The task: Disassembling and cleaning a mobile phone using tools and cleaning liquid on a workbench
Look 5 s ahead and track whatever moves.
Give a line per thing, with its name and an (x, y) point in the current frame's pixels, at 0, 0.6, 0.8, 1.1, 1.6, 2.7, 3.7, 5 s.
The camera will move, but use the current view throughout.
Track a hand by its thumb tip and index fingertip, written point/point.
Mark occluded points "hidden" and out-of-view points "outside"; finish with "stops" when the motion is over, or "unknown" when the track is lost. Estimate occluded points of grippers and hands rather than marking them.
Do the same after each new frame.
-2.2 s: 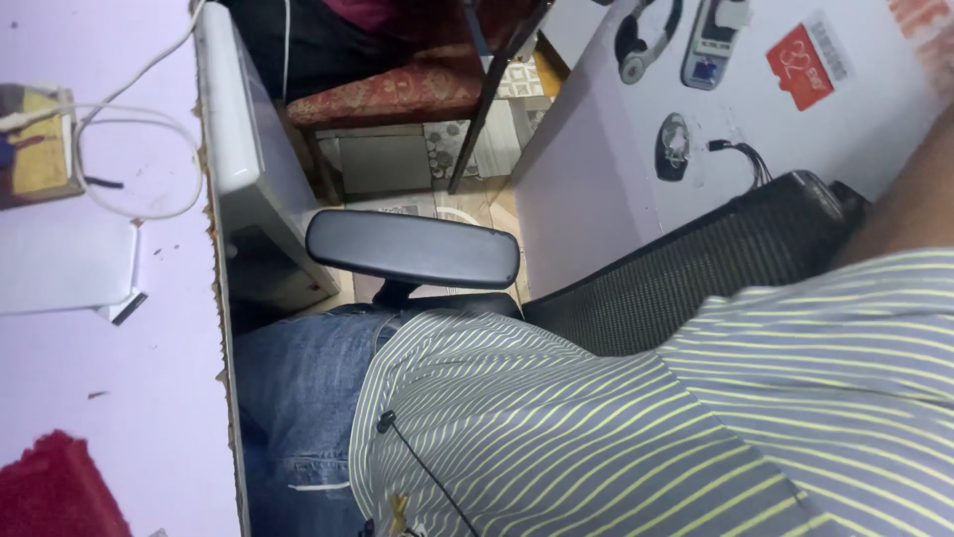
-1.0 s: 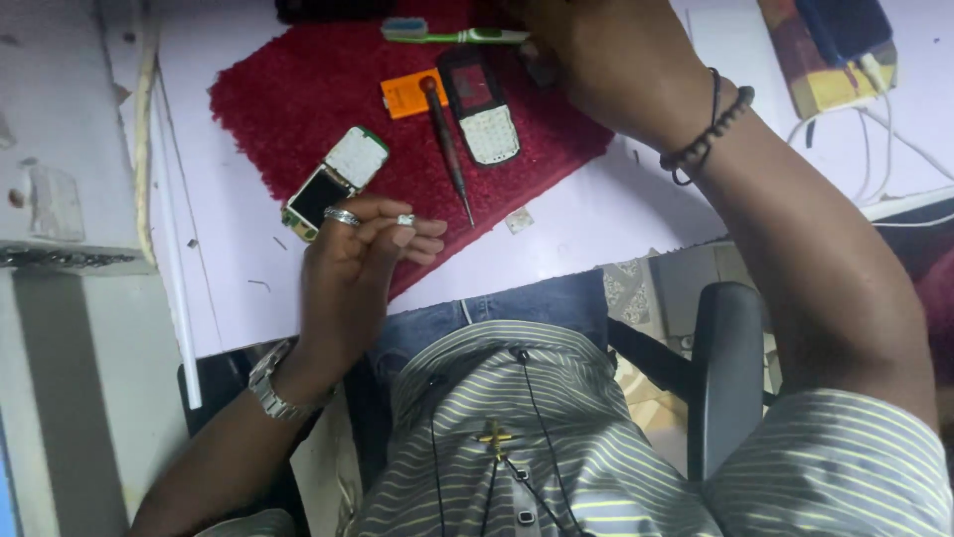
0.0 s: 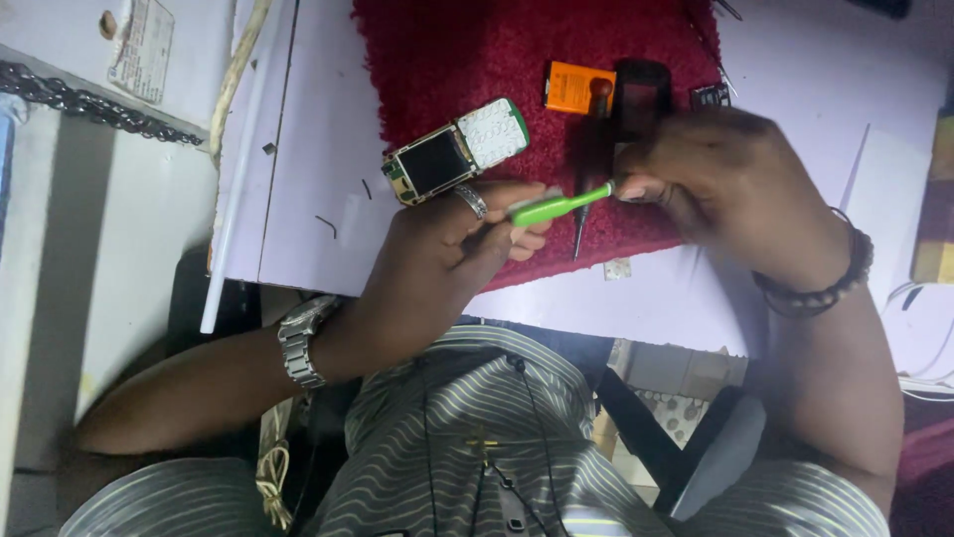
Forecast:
green toothbrush: (599, 194) (591, 186) (580, 190) (599, 169) (573, 195) (610, 183) (713, 50) (796, 51)
left hand: (511, 232)/(543, 185) (523, 233)/(532, 170) (521, 233)/(533, 174) (520, 231)/(527, 172) (500, 224)/(522, 180) (504, 219)/(529, 175) (554, 289)/(578, 271) (476, 195)/(420, 75)
right hand: (622, 185)/(630, 190) (633, 148)/(634, 179) (651, 147)/(618, 184) (635, 152)/(616, 178) (613, 163)/(604, 189) (664, 161)/(632, 179) (727, 54)/(747, 64) (741, 50)/(774, 30)

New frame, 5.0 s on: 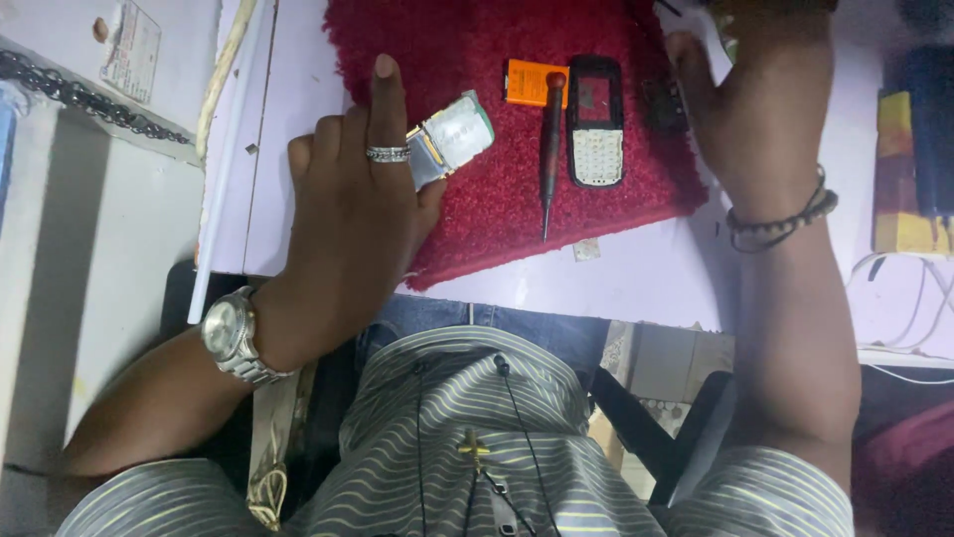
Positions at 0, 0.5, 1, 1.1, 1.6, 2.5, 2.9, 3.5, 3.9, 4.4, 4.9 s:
green toothbrush: (729, 39) (733, 65) stops
phone circuit board with screen: (429, 149) (501, 208) (488, 183) (471, 183) (420, 151) (429, 153) (437, 127) stops
black phone rear housing with speaker: hidden hidden outside outside outside outside (450, 208) (455, 235) (458, 206) (449, 201) (441, 195)
thin black ESD pry tool: hidden hidden hidden hidden hidden hidden hidden (630, 164) (630, 172) (606, 159) (592, 176)
left hand: (450, 186)/(386, 69) (491, 249)/(473, 135) (466, 211)/(478, 162) (441, 195)/(465, 162) (389, 132)/(452, 134) (419, 182)/(427, 104) (463, 212)/(444, 115) (499, 236)/(494, 175) (497, 225)/(495, 158) (494, 223)/(495, 164) (491, 224)/(491, 165)
right hand: (681, 42)/(706, 21) (514, 254)/(499, 168) (494, 242)/(512, 143) (477, 264)/(500, 148) (583, 64)/(599, 23) (478, 2)/outside (454, 251)/(500, 115) (686, 144)/(591, 165) (607, 178)/(572, 178) (589, 167)/(574, 169) (583, 177)/(570, 179)

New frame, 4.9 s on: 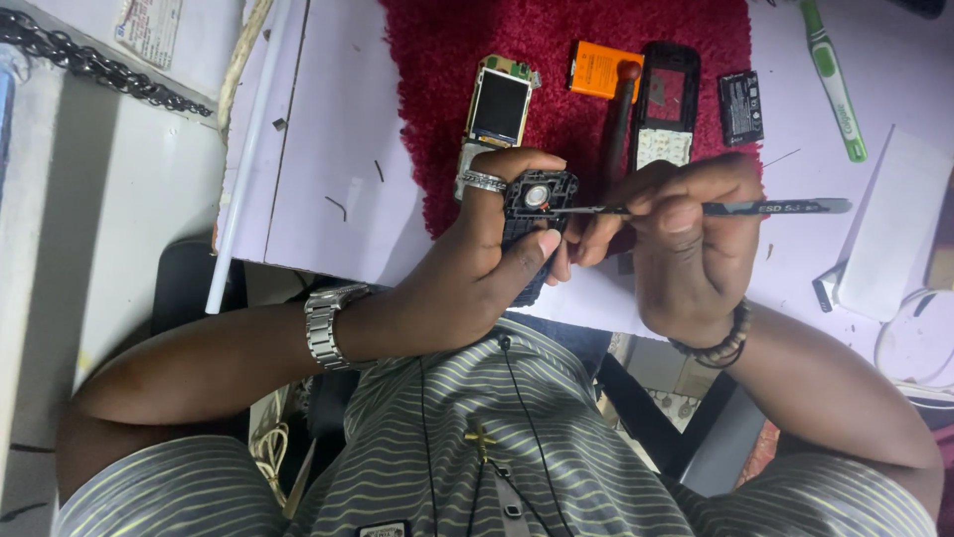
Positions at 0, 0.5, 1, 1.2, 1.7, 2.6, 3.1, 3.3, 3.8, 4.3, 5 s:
black phone rear housing with speaker: (532, 233) (539, 229) (565, 237) (568, 237) (539, 239) (536, 239) (531, 243) (533, 248) (583, 258) (559, 271) (560, 276)
thin black ESD pry tool: (690, 209) (703, 207) (713, 219) (711, 221) (694, 214) (683, 206) (671, 252) (684, 245) (700, 225) (681, 254) (676, 208)
left hand: (550, 238)/(558, 172) (553, 241)/(562, 174) (562, 247)/(566, 174) (563, 247)/(569, 177) (556, 248)/(563, 182) (557, 240)/(559, 186) (551, 235)/(546, 182) (552, 237)/(547, 182) (546, 203)/(553, 178) (553, 231)/(550, 166) (538, 227)/(546, 176)
right hand: (684, 211)/(658, 205) (682, 205)/(659, 196) (682, 209)/(650, 211) (675, 214)/(649, 212) (667, 216)/(648, 207) (670, 204)/(646, 204) (624, 252)/(610, 233) (641, 251)/(607, 227) (637, 221)/(625, 203) (601, 217)/(604, 246) (615, 200)/(580, 238)

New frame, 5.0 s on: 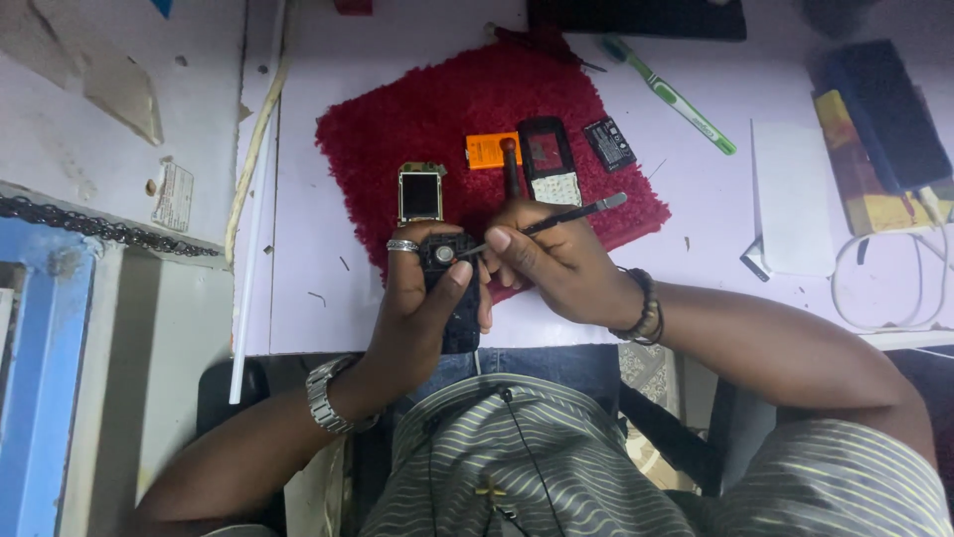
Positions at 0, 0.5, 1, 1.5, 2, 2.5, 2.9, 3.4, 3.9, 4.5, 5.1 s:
black phone rear housing with speaker: (452, 289) (454, 286) (453, 289) (460, 292) (463, 290) (461, 289) (459, 288) (455, 284) (465, 277) (473, 280) (454, 287)
thin black ESD pry tool: (543, 225) (559, 219) (566, 222) (599, 276) (592, 295) (569, 309) (594, 308) (580, 299) (584, 290) (578, 313) (516, 147)
left hand: (457, 268)/(457, 232) (459, 267)/(460, 229) (457, 271)/(461, 233) (466, 282)/(470, 244) (473, 285)/(477, 247) (469, 286)/(470, 248) (468, 285)/(466, 249) (464, 283)/(467, 246) (468, 283)/(474, 247) (478, 294)/(484, 257) (465, 278)/(468, 253)
right hand: (493, 231)/(488, 267) (497, 226)/(488, 266) (501, 225)/(490, 265) (515, 259)/(511, 273) (500, 270)/(521, 285) (490, 285)/(517, 288) (496, 279)/(508, 272) (485, 281)/(490, 263) (482, 268)/(484, 260) (506, 290)/(488, 275) (497, 186)/(529, 184)

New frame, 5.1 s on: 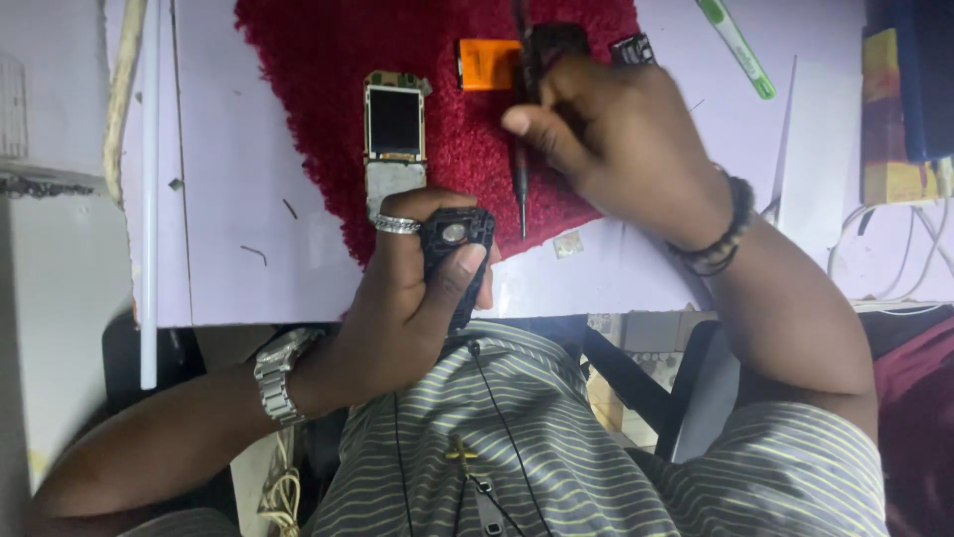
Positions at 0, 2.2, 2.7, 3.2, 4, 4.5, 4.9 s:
black phone rear housing with speaker: (455, 263) (484, 280) (481, 276) (460, 257) (467, 259) stops
thin black ESD pry tool: (526, 60) (433, 140) stops
left hand: (471, 253)/(474, 216) (504, 274)/(510, 226) (502, 269)/(507, 222) (470, 237)/(469, 182) (483, 263)/(476, 210) stops

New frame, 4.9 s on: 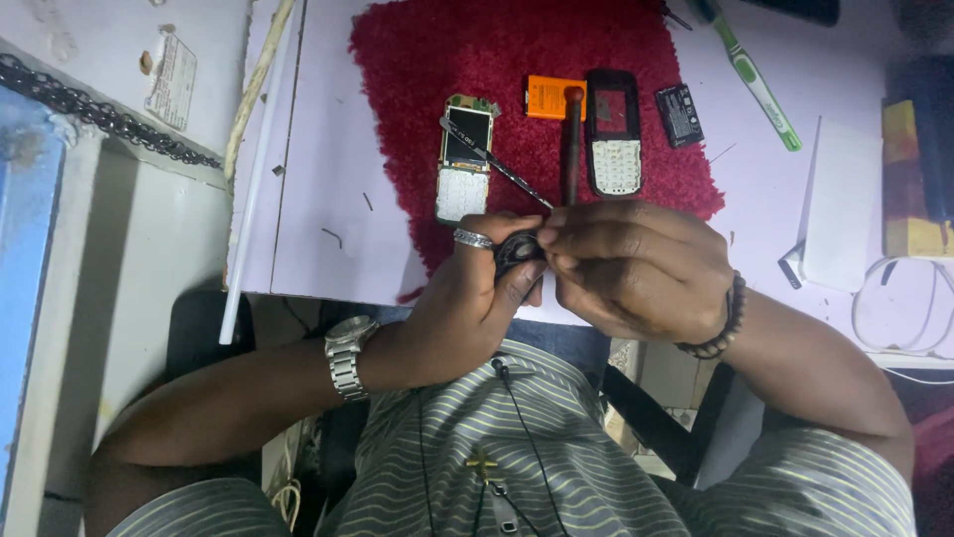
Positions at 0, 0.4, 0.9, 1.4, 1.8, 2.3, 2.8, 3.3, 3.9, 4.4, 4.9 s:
thin metal needle: hidden hidden hidden hidden hidden hidden hidden hidden hidden (556, 213) (530, 214)
left hand: (529, 265)/(533, 220) (537, 266)/(535, 229) (547, 257)/(543, 254) (535, 250)/(527, 222) (538, 252)/(531, 222) (536, 254)/(531, 220) (528, 249)/(530, 221) (528, 250)/(527, 221) (533, 248)/(534, 230) (524, 247)/(529, 211) (521, 244)/(520, 202)
right hand: (543, 253)/(560, 276) (553, 253)/(561, 263) (583, 237)/(558, 221) (572, 230)/(563, 221) (560, 238)/(559, 226) (555, 245)/(556, 233) (538, 250)/(540, 230) (536, 249)/(535, 222) (551, 213)/(544, 203) (573, 217)/(560, 210) (549, 224)/(561, 226)

